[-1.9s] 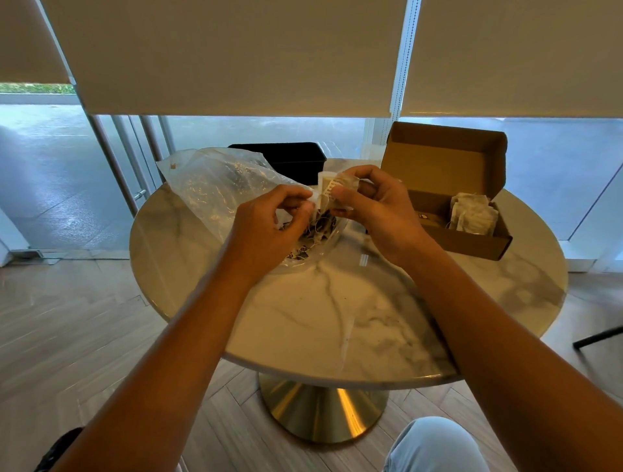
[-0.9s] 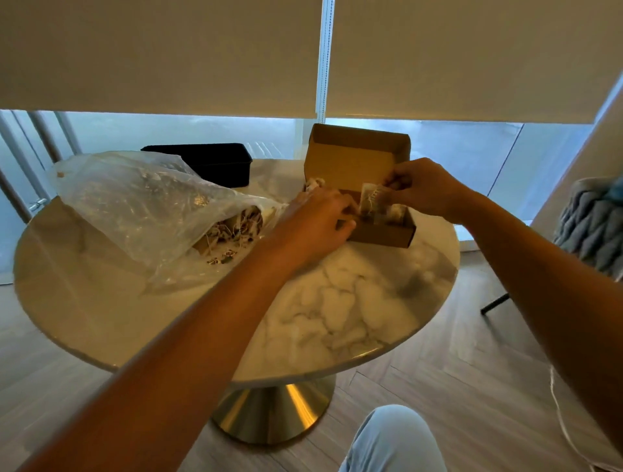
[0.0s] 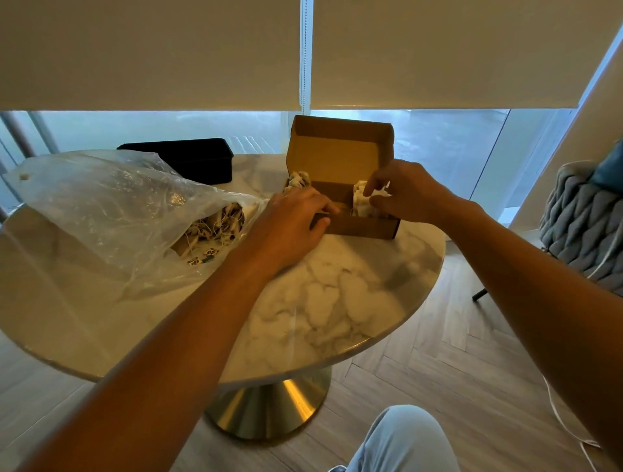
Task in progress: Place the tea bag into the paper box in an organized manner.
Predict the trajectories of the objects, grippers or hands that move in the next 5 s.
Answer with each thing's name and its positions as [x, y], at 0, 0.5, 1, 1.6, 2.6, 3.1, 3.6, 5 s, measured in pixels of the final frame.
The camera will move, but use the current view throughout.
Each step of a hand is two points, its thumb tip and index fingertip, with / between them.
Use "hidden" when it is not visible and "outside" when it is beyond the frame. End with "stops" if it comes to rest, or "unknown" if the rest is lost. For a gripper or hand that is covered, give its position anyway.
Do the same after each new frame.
brown tea bag with string: hidden hidden hidden hidden [213, 220] [194, 217] [216, 183] [197, 206]
clear plastic bag: [134, 214] [113, 200] [120, 193] [108, 203] [93, 204] [84, 204] stops
left hand: [329, 215]/[336, 208] [196, 230]/[192, 196] [146, 216]/[142, 197] [141, 208]/[134, 198] [191, 217]/[187, 219] [184, 210]/[177, 200] [213, 248]/[218, 234] [185, 215]/[172, 203]
right hand: [374, 199]/[368, 193] [244, 220]/[237, 217] [184, 244]/[173, 225] [175, 239]/[167, 230] [231, 207]/[221, 197] [206, 212]/[200, 210] [229, 178]/[223, 175] [210, 220]/[204, 203]

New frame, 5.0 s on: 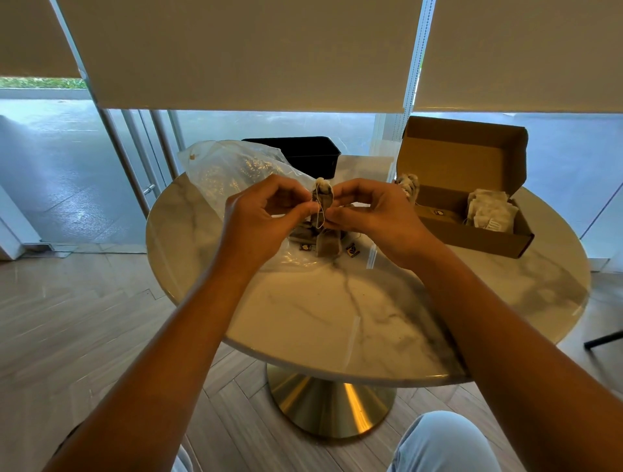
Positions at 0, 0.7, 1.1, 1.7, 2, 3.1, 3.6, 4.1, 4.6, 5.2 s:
brown tea bag with string: [323, 200] [343, 189] [344, 191] [343, 193] [334, 197] [348, 177] [346, 176] [348, 179] [351, 176] [331, 191]
brown tea bag with string: [329, 244] [329, 244] [328, 234] [313, 199] [323, 199] [341, 182] [339, 182] [341, 184] [344, 182] [326, 195]
left hand: [313, 206]/[303, 194] [325, 237]/[326, 223] [343, 246]/[323, 225] [315, 204]/[300, 190] [316, 205]/[309, 189] [337, 236]/[335, 213] [336, 227]/[336, 225] [319, 213]/[313, 208] [329, 227]/[332, 211] [317, 205]/[310, 189]
right hand: [331, 213]/[328, 197] [348, 193]/[348, 184] [347, 195]/[348, 185] [348, 196]/[348, 187] [337, 206]/[337, 194] [351, 184]/[350, 172] [350, 184]/[350, 170] [351, 184]/[352, 171] [354, 182]/[356, 167] [339, 204]/[335, 188]

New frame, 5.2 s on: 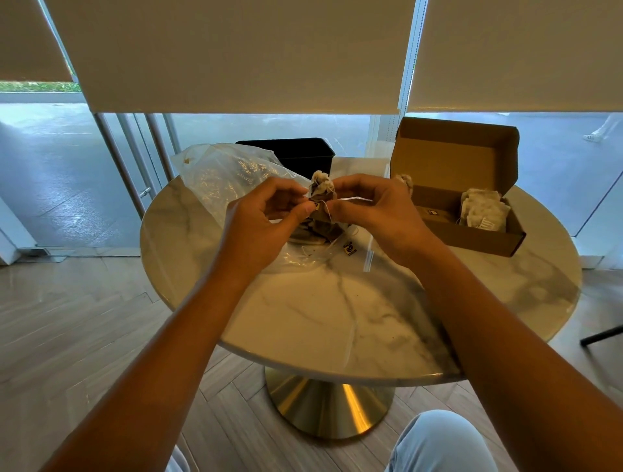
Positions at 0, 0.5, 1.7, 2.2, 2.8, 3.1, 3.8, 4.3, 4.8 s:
brown tea bag with string: [323, 193] [318, 190] [407, 189] [402, 189] [400, 193] [401, 191] stops
brown tea bag with string: [318, 197] [313, 194] [401, 192] [397, 193] [395, 197] hidden hidden hidden hidden
brown tea bag with string: hidden hidden hidden hidden hidden hidden [316, 224] [324, 222] [317, 209]
left hand: [309, 206]/[302, 190] [307, 205]/[298, 197] [399, 210]/[389, 201] [391, 211]/[389, 203] [380, 205]/[378, 194] [325, 216]/[323, 191] [301, 223]/[308, 207] [316, 232]/[316, 205] [304, 207]/[302, 193]
right hand: [332, 206]/[328, 189] [328, 206]/[326, 191] [409, 195]/[408, 187] [395, 210]/[400, 198] [399, 191]/[401, 178] [365, 186]/[360, 181] [322, 229]/[321, 220] [331, 206]/[323, 201] [326, 213]/[322, 202]

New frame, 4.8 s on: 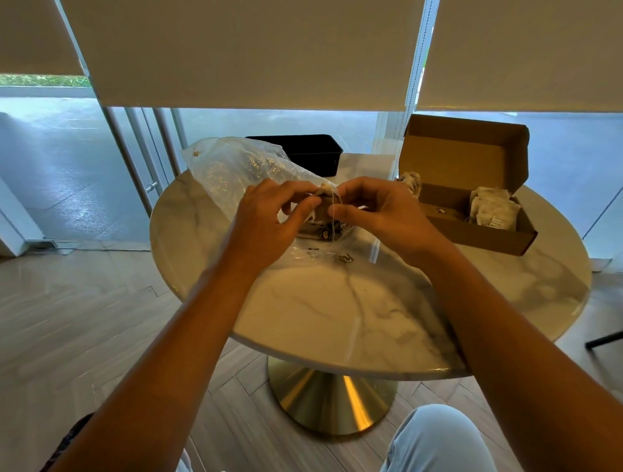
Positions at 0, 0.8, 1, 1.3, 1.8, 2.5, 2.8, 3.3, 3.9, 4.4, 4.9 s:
brown tea bag with string: [326, 203] [345, 177] [335, 190] [327, 196] [334, 195] [336, 203] [343, 193] [341, 192] [339, 191] [333, 194] [331, 197]
brown tea bag with string: hidden hidden hidden hidden hidden hidden [320, 213] [312, 184] [326, 195] stops
left hand: [314, 201]/[312, 187] [330, 225]/[338, 212] [320, 203]/[316, 184] [317, 201]/[307, 183] [320, 213]/[316, 199] [313, 225]/[313, 217] [314, 212]/[315, 204] [300, 184]/[299, 173] [322, 208]/[314, 194] [320, 203]/[315, 169] [325, 210]/[314, 182]
right hand: [336, 208]/[332, 197] [353, 184]/[354, 175] [344, 196]/[345, 185] [337, 205]/[334, 194] [342, 200]/[342, 191] [343, 205]/[344, 199] [349, 197]/[351, 192] [347, 196]/[349, 189] [344, 196]/[344, 187] [343, 200]/[337, 191] [338, 202]/[335, 192]

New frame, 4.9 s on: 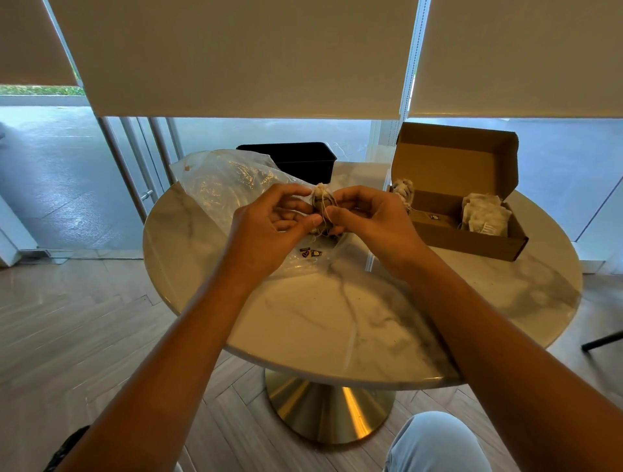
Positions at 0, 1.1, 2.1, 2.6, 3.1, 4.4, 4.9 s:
brown tea bag with string: [324, 205] [354, 175] [321, 205] [323, 207] [328, 205] [418, 196] [414, 196]
brown tea bag with string: [318, 206] [345, 181] [316, 206] [318, 209] [322, 208] [413, 198] [408, 198]
left hand: [318, 219]/[307, 191] [310, 209]/[313, 204] [307, 210]/[298, 198] [311, 216]/[300, 200] [314, 221]/[314, 194] [414, 204]/[407, 184] [414, 206]/[406, 192]
right hand: [330, 210]/[327, 201] [360, 182]/[360, 173] [328, 215]/[327, 201] [329, 214]/[326, 204] [333, 211]/[331, 195] [422, 198]/[427, 188] [425, 200]/[423, 191]

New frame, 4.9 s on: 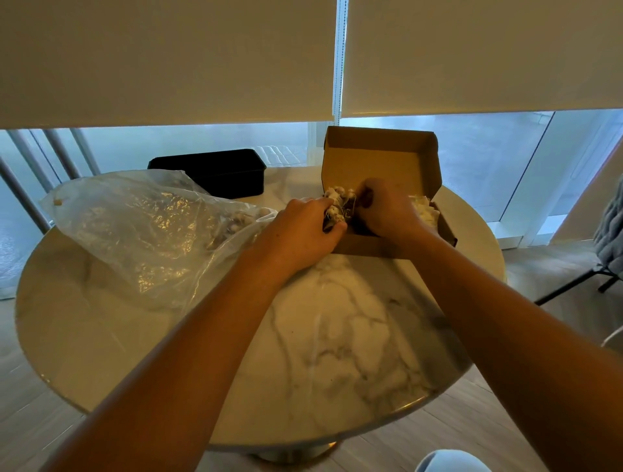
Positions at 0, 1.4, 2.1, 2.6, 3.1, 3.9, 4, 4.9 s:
brown tea bag with string: hidden [248, 243] [252, 244] [257, 244] [252, 252] [262, 212] [256, 215] [252, 208]
clear plastic bag: [156, 234] [129, 231] stops
left hand: [345, 217]/[337, 201] [213, 234]/[223, 230] [236, 255]/[241, 238] [243, 250]/[247, 232] [232, 250]/[244, 217] [257, 248]/[255, 241] [263, 250]/[257, 241] [274, 252]/[270, 238]
right hand: [358, 206]/[356, 197] [262, 253]/[249, 250] [259, 236]/[263, 244] [263, 222]/[268, 232] [263, 255]/[259, 241] [274, 209]/[283, 197] [270, 211]/[279, 200] [269, 210]/[276, 197]

